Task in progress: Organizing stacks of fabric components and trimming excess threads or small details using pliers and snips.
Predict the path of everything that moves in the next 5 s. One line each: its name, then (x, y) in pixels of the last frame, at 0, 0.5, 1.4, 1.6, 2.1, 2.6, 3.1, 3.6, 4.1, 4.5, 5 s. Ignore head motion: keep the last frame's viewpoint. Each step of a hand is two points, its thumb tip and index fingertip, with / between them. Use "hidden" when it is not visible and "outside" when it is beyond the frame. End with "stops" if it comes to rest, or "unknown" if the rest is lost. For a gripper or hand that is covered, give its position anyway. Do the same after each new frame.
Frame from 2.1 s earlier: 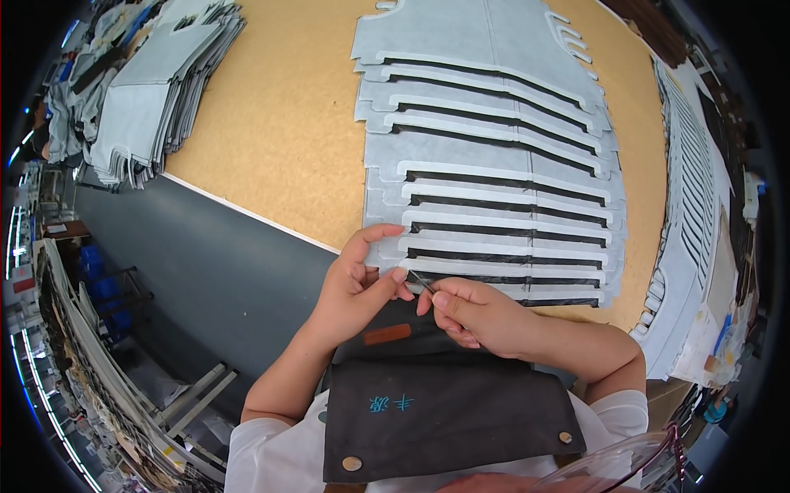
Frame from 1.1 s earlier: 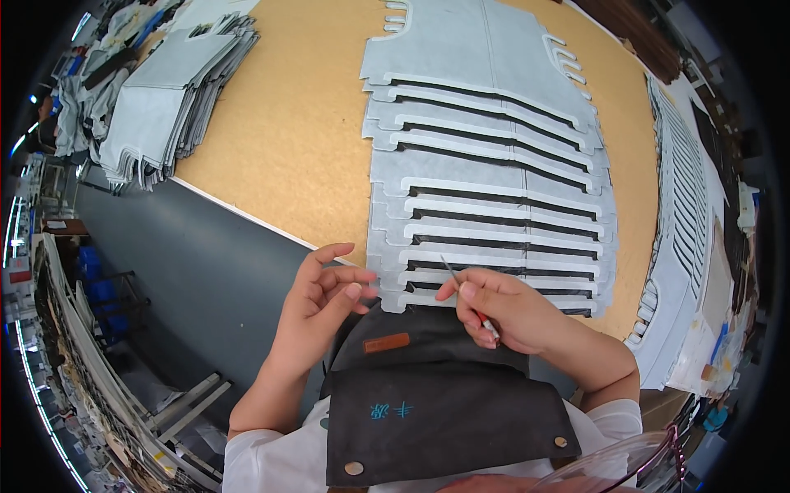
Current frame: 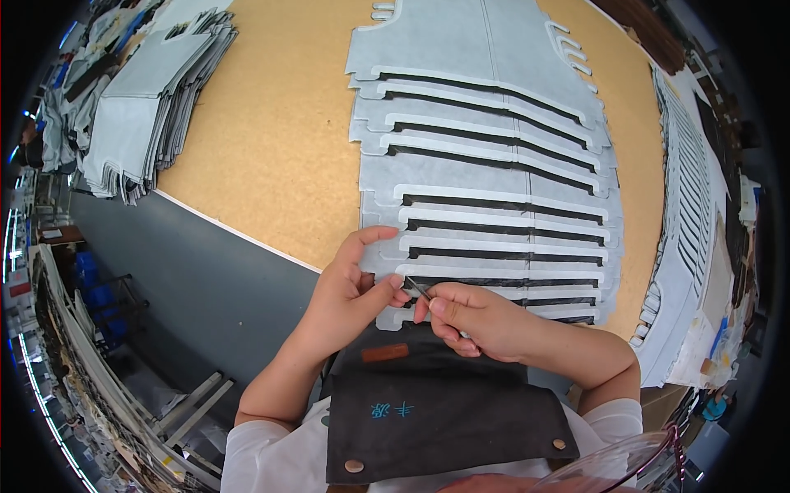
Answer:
red-handled thread snips: (436, 304) (435, 305) (458, 300) (450, 284) (443, 279) (439, 279) (475, 260) (471, 266) (454, 262) (450, 256) (444, 254)
left hand: (398, 279)/(393, 235) (397, 279)/(393, 234) (399, 250)/(383, 195) (401, 248)/(390, 200) (400, 249)/(392, 202) (398, 251)/(390, 205) (370, 245)/(359, 200) (383, 227)/(362, 182) (406, 219)/(391, 167) (403, 222)/(391, 176) (402, 222)/(390, 176)
right hand: (431, 299)/(419, 324) (431, 300)/(422, 325) (449, 281)/(433, 308) (441, 268)/(426, 296) (438, 270)/(425, 297) (437, 272)/(427, 298) (468, 234)/(444, 263) (460, 241)/(442, 270) (443, 245)/(429, 275) stops

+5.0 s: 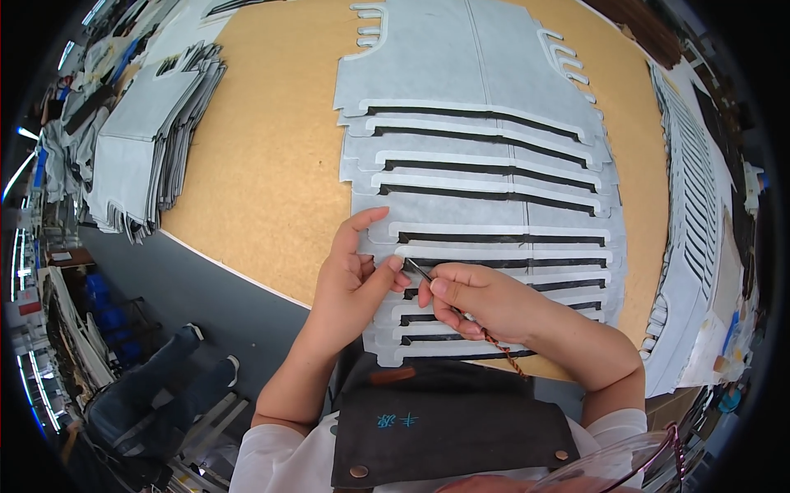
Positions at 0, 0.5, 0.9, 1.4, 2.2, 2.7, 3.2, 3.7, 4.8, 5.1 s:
red-handled thread snips: (441, 291) (437, 290) (481, 289) (469, 277) (464, 284) (445, 268) (440, 262) (441, 264) (428, 217) (424, 215)
left hand: (398, 262)/(384, 215) (393, 263)/(381, 217) (346, 288)/(343, 238) (352, 277)/(345, 229) (399, 227)/(388, 196) (398, 234)/(391, 198) (397, 236)/(391, 198) (395, 237)/(387, 198) (381, 187)/(372, 146) (380, 188)/(374, 145)
right hand: (434, 281)/(426, 308) (432, 287)/(424, 308) (466, 273)/(444, 293) (451, 258)/(437, 283) (447, 264)/(438, 288) (432, 252)/(418, 280) (432, 254)/(421, 281) (429, 258)/(420, 281) (413, 203)/(408, 232) (413, 206)/(408, 234)

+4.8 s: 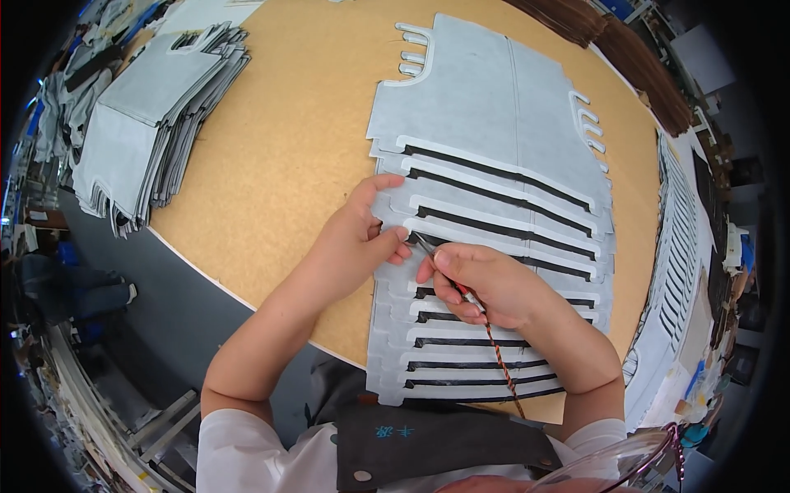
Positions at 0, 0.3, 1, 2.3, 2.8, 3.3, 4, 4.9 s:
red-handled thread snips: (448, 270) (444, 267) (441, 266) (462, 260) (453, 245) (450, 243) (582, 150) (454, 212)
left hand: (404, 231)/(398, 185) (404, 233)/(401, 185) (403, 232)/(402, 185) (418, 204)/(418, 162) (414, 206)/(415, 164) (414, 207)/(415, 165) (375, 170)/(360, 136) (402, 168)/(392, 138)
right hand: (438, 255)/(424, 281) (436, 257)/(425, 283) (431, 257)/(422, 283) (453, 239)/(437, 266) (443, 229)/(433, 258) (441, 231)/(433, 260) (572, 128)/(517, 155) (442, 190)/(430, 224)

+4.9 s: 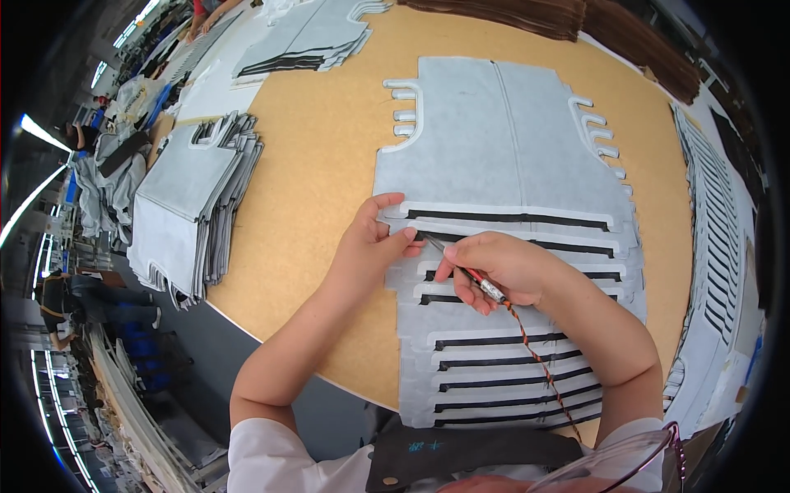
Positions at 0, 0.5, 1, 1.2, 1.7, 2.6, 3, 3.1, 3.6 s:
red-handled thread snips: (464, 267) (452, 266) (451, 263) (449, 262) (469, 271) (450, 248) (448, 246) stops
left hand: (411, 234)/(402, 204) (411, 236)/(408, 201) (413, 235)/(408, 200) (411, 235)/(408, 200) (390, 232)/(383, 198) (406, 213)/(396, 183) stops
right hand: (448, 250)/(445, 281) (438, 251)/(432, 278) (438, 252)/(437, 278) (437, 252)/(436, 278) (453, 239)/(445, 268) (434, 230)/(432, 259) (433, 226)/(430, 254) stops

